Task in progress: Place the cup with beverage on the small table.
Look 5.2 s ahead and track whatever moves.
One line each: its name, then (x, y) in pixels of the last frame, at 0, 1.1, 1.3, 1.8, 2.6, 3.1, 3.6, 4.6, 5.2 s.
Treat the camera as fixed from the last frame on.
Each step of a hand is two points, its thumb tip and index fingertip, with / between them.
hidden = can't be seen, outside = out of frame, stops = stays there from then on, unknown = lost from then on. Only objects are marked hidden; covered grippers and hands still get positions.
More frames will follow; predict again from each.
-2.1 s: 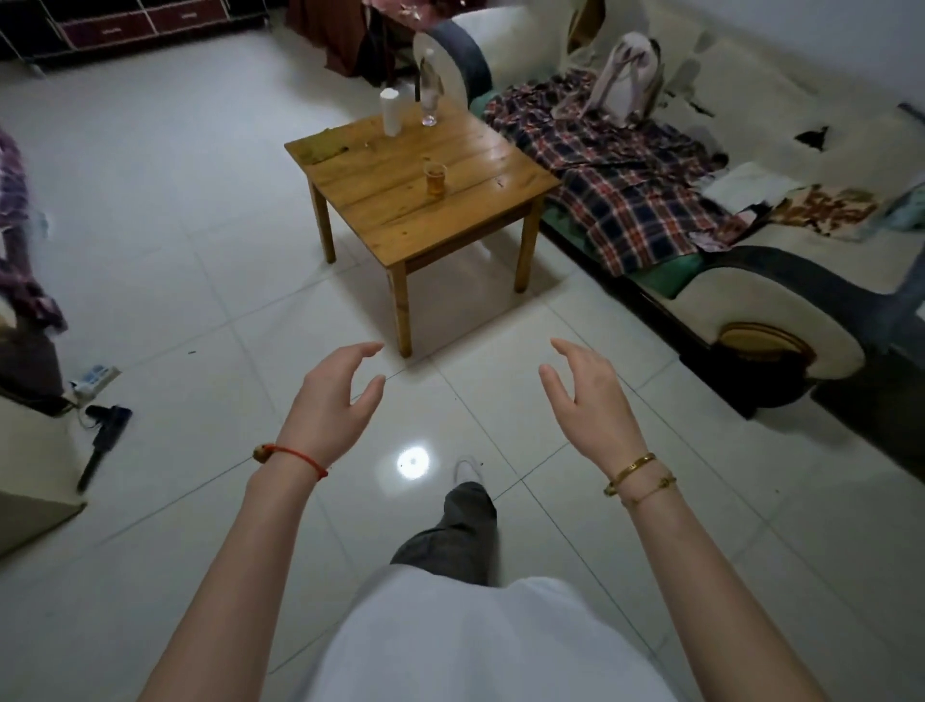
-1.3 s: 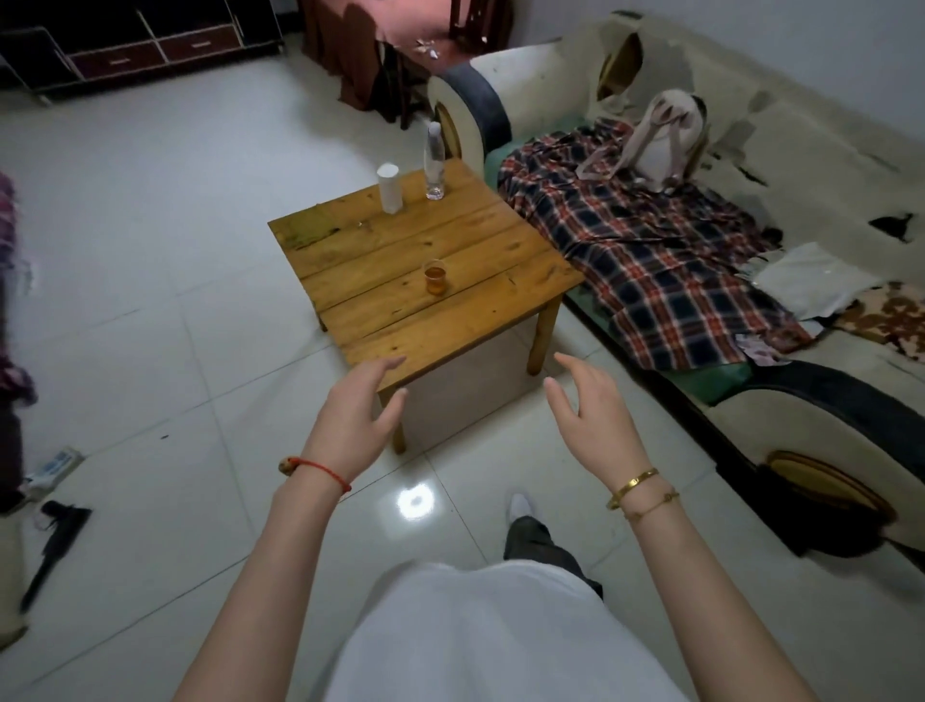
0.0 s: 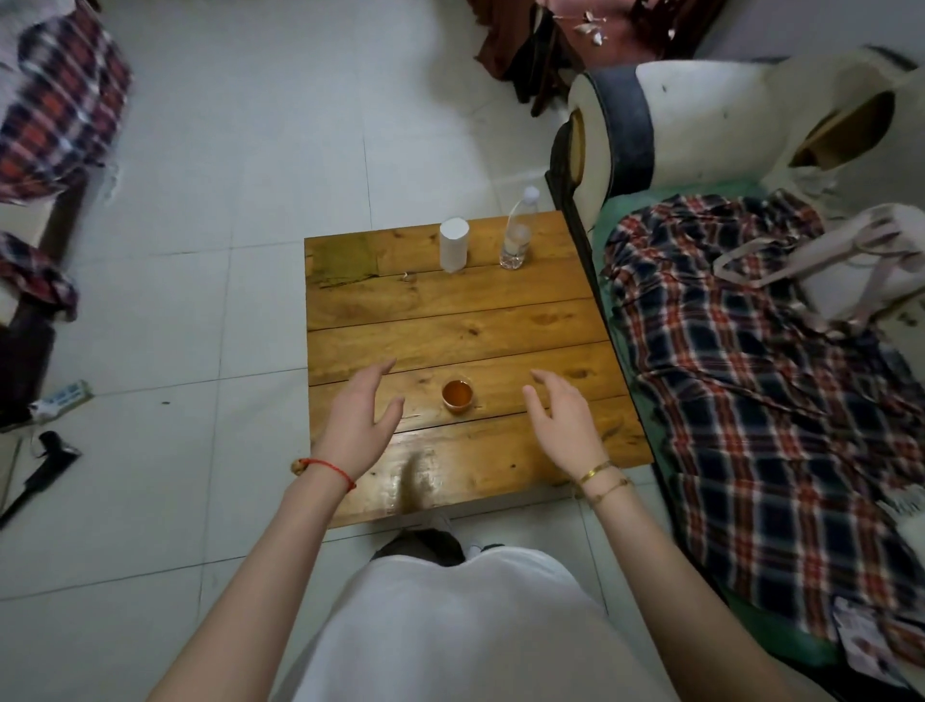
glass cup of amber tea: (457, 395) (457, 395) (457, 395) (456, 387) (417, 425) (236, 536) outside outside outside
left hand: (401, 397)/(394, 358) (462, 412)/(443, 378) (463, 408)/(448, 380) (467, 398)/(451, 372) (436, 453)/(407, 407) (260, 561)/(208, 523) outside outside outside
right hand: (526, 387)/(530, 369) (485, 389)/(476, 384) (481, 393)/(471, 388) (477, 389)/(463, 393) (453, 418)/(438, 430) (289, 506)/(268, 535) outside outside outside

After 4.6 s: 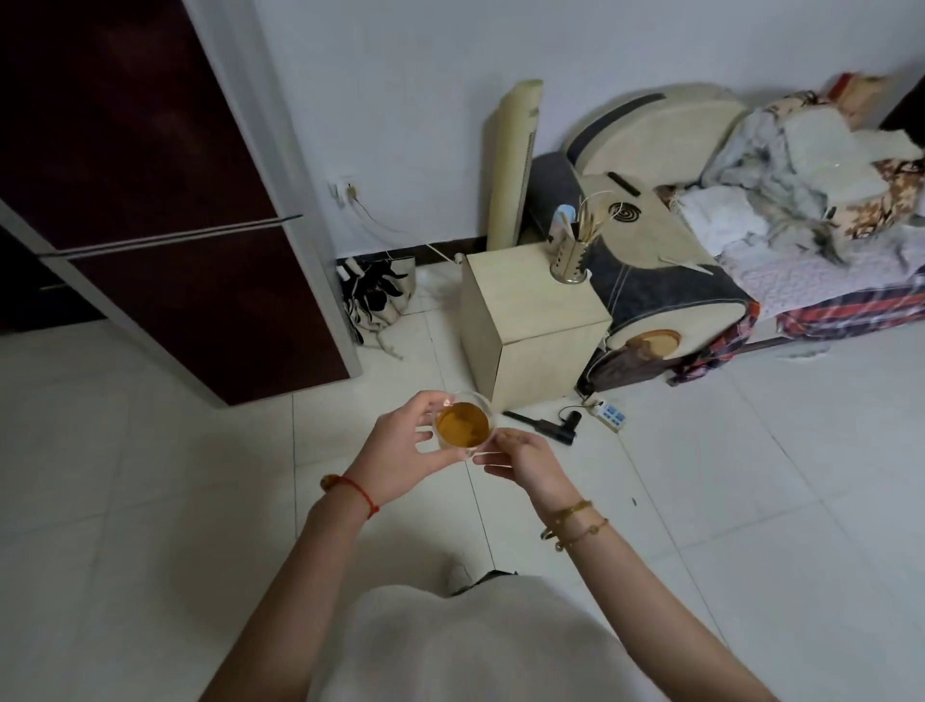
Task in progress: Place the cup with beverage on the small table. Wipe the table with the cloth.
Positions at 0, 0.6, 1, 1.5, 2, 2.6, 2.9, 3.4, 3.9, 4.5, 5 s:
glass cup of amber tea: (462, 424) (432, 272) (427, 218) (477, 203) (520, 195) (527, 220) (529, 246) (524, 277) (521, 278) (524, 260) (524, 260)
left hand: (470, 455)/(456, 399) (427, 284)/(426, 250) (418, 218)/(429, 195) (466, 198)/(484, 181) (511, 189)/(531, 176) (519, 213)/(538, 207) (522, 241)/(539, 233) (517, 272)/(533, 263) (514, 276)/(530, 267) (512, 239)/(525, 237) (525, 190)/(540, 192)
right hand: (499, 439)/(477, 445) (455, 290)/(438, 286) (443, 236)/(429, 235) (487, 221)/(479, 221) (529, 211)/(523, 208) (530, 233)/(529, 229) (530, 262)/(531, 257) (526, 289)/(527, 288) (520, 291)/(524, 289) (531, 265)/(541, 276) (539, 219)/(555, 233)

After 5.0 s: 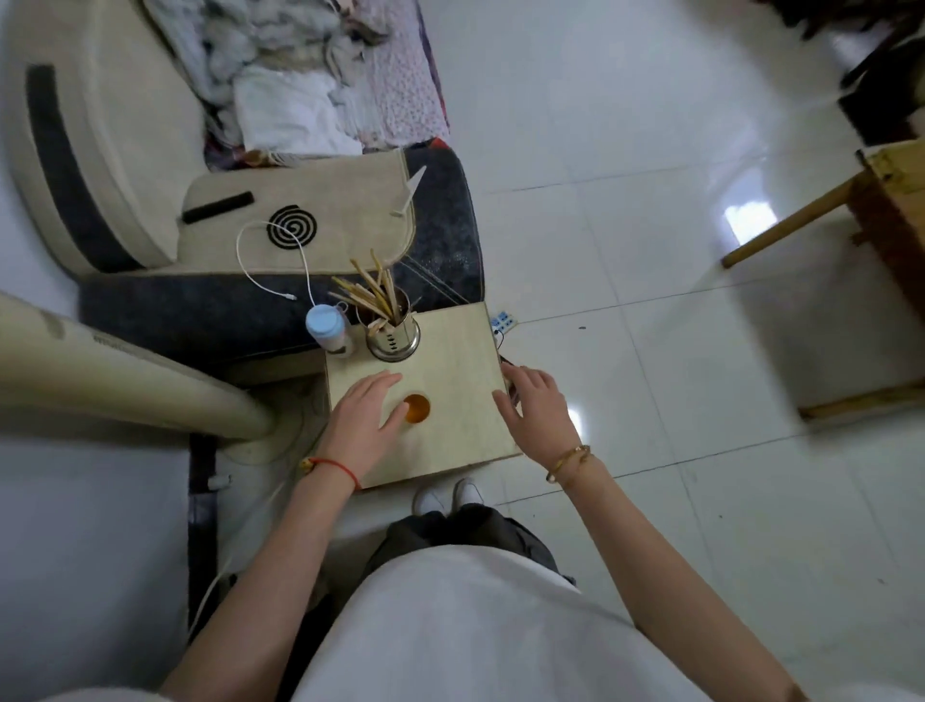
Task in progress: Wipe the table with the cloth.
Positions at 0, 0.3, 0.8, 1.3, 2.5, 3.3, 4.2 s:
left hand: (403, 403)/(399, 372) (461, 392)/(463, 361) (686, 422)/(689, 392) outside outside outside outside
right hand: (495, 392)/(505, 367) (583, 400)/(596, 371) (842, 528)/(850, 502) outside outside outside outside

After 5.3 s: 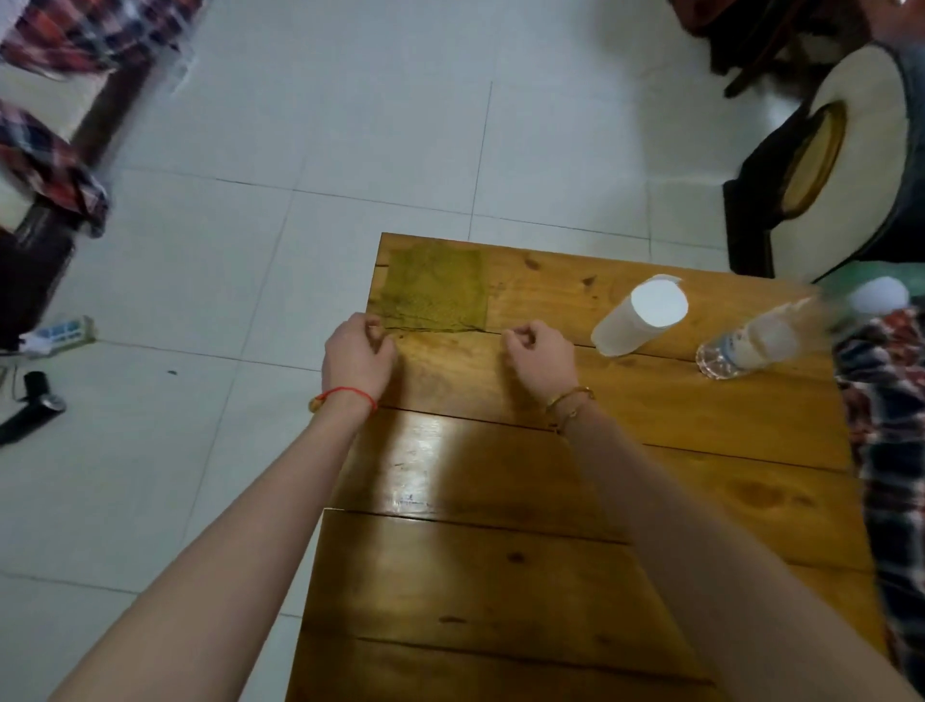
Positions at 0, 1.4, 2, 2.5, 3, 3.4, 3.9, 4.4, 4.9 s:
olive-yellow cloth: (434, 287) (493, 394) (724, 563) (717, 671) (665, 687) (675, 660) (670, 658) (661, 646) (621, 625)
left hand: (388, 336)/(382, 325) (437, 428)/(427, 389) (487, 582)/(483, 527) (520, 683)/(512, 623) (517, 664)/(513, 608) (515, 638)/(508, 583) (507, 640)/(509, 584) stops
right hand: (508, 330)/(508, 335) (523, 397)/(510, 385) (764, 586)/(765, 565) outside/(718, 666) outside/(642, 669) (622, 651)/(671, 615) (615, 672)/(666, 625) (612, 670)/(657, 617) (581, 657)/(618, 602)

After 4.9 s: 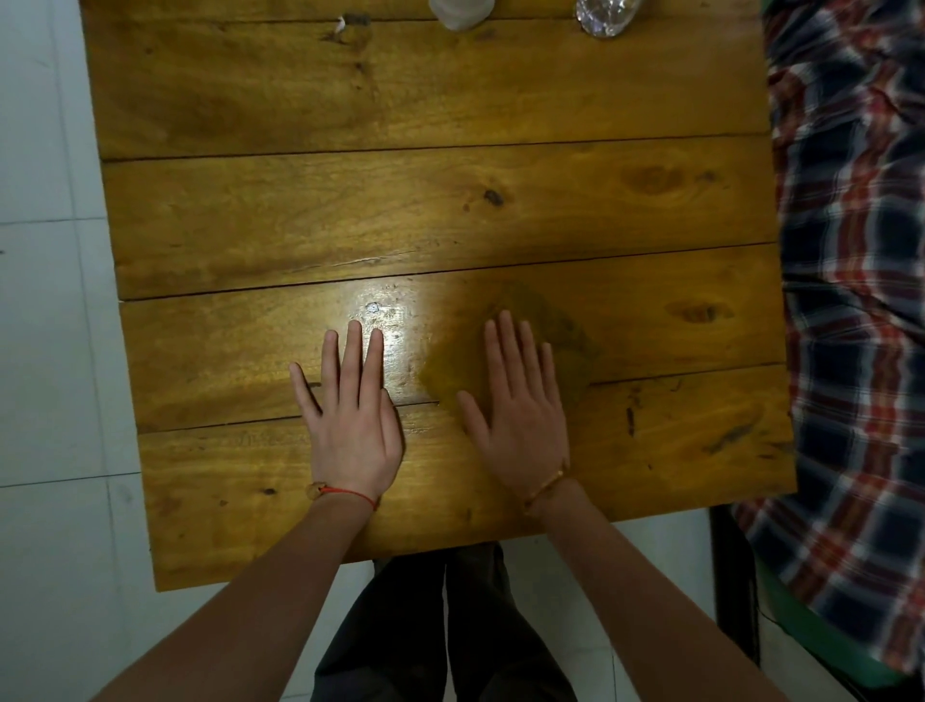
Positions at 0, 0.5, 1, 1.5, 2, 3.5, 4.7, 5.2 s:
olive-yellow cloth: (509, 355) (488, 329) (499, 260) (533, 220) (541, 245) (607, 382) (448, 289) (439, 197)
left hand: (379, 393)/(369, 333) (379, 393)/(369, 333) (380, 392)/(370, 333) (306, 318)/(287, 260) (307, 317)/(288, 256) (344, 408)/(321, 354) (315, 330)/(294, 269) (315, 332)/(296, 269)
right hand: (464, 390)/(499, 328) (439, 362)/(471, 300) (445, 270)/(490, 218) (481, 206)/(531, 168) (491, 232)/(539, 192) (555, 376)/(597, 332) (404, 329)/(422, 268) (382, 207)/(415, 151)

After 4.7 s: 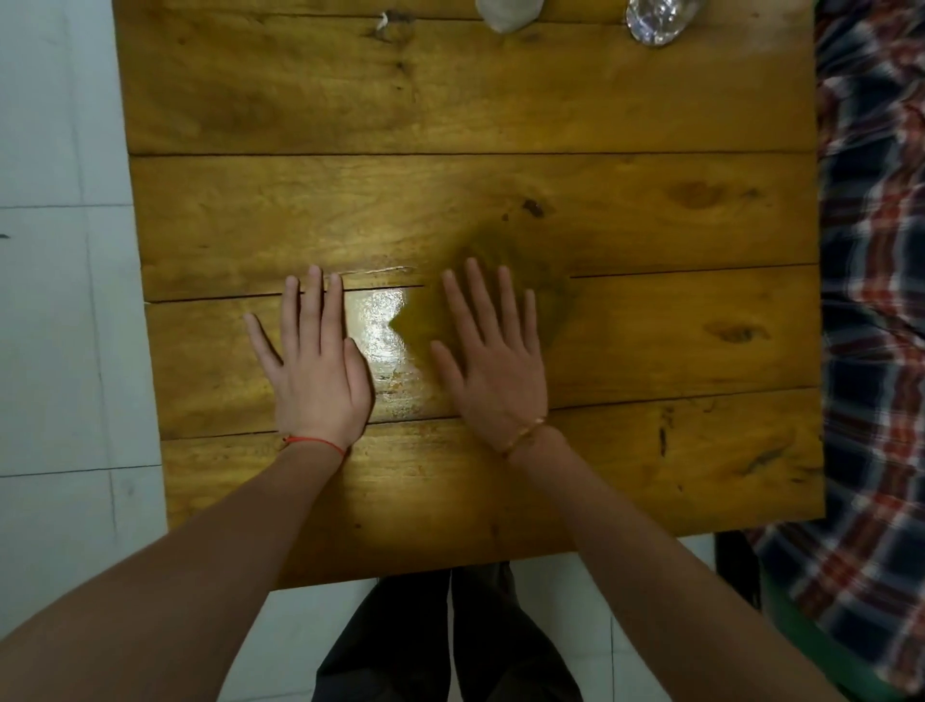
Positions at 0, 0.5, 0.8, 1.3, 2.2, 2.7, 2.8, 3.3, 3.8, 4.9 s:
olive-yellow cloth: (484, 301) (479, 205) (483, 302) (512, 357) (529, 490) (521, 493) (521, 497) (494, 484) (363, 295) outside
left hand: (346, 338)/(327, 275) (346, 341)/(329, 275) (345, 340)/(330, 278) (348, 411)/(326, 353) (487, 539)/(470, 540) (487, 536)/(478, 539) (488, 531)/(481, 541) (455, 492)/(455, 509) (313, 303)/(310, 303) outside
right hand: (437, 340)/(458, 278) (419, 214)/(455, 156) (433, 341)/(454, 278) (457, 378)/(490, 321) (599, 481)/(620, 462) (578, 491)/(605, 518) (576, 488)/(606, 517) (525, 501)/(531, 493) (415, 340)/(401, 343) outside

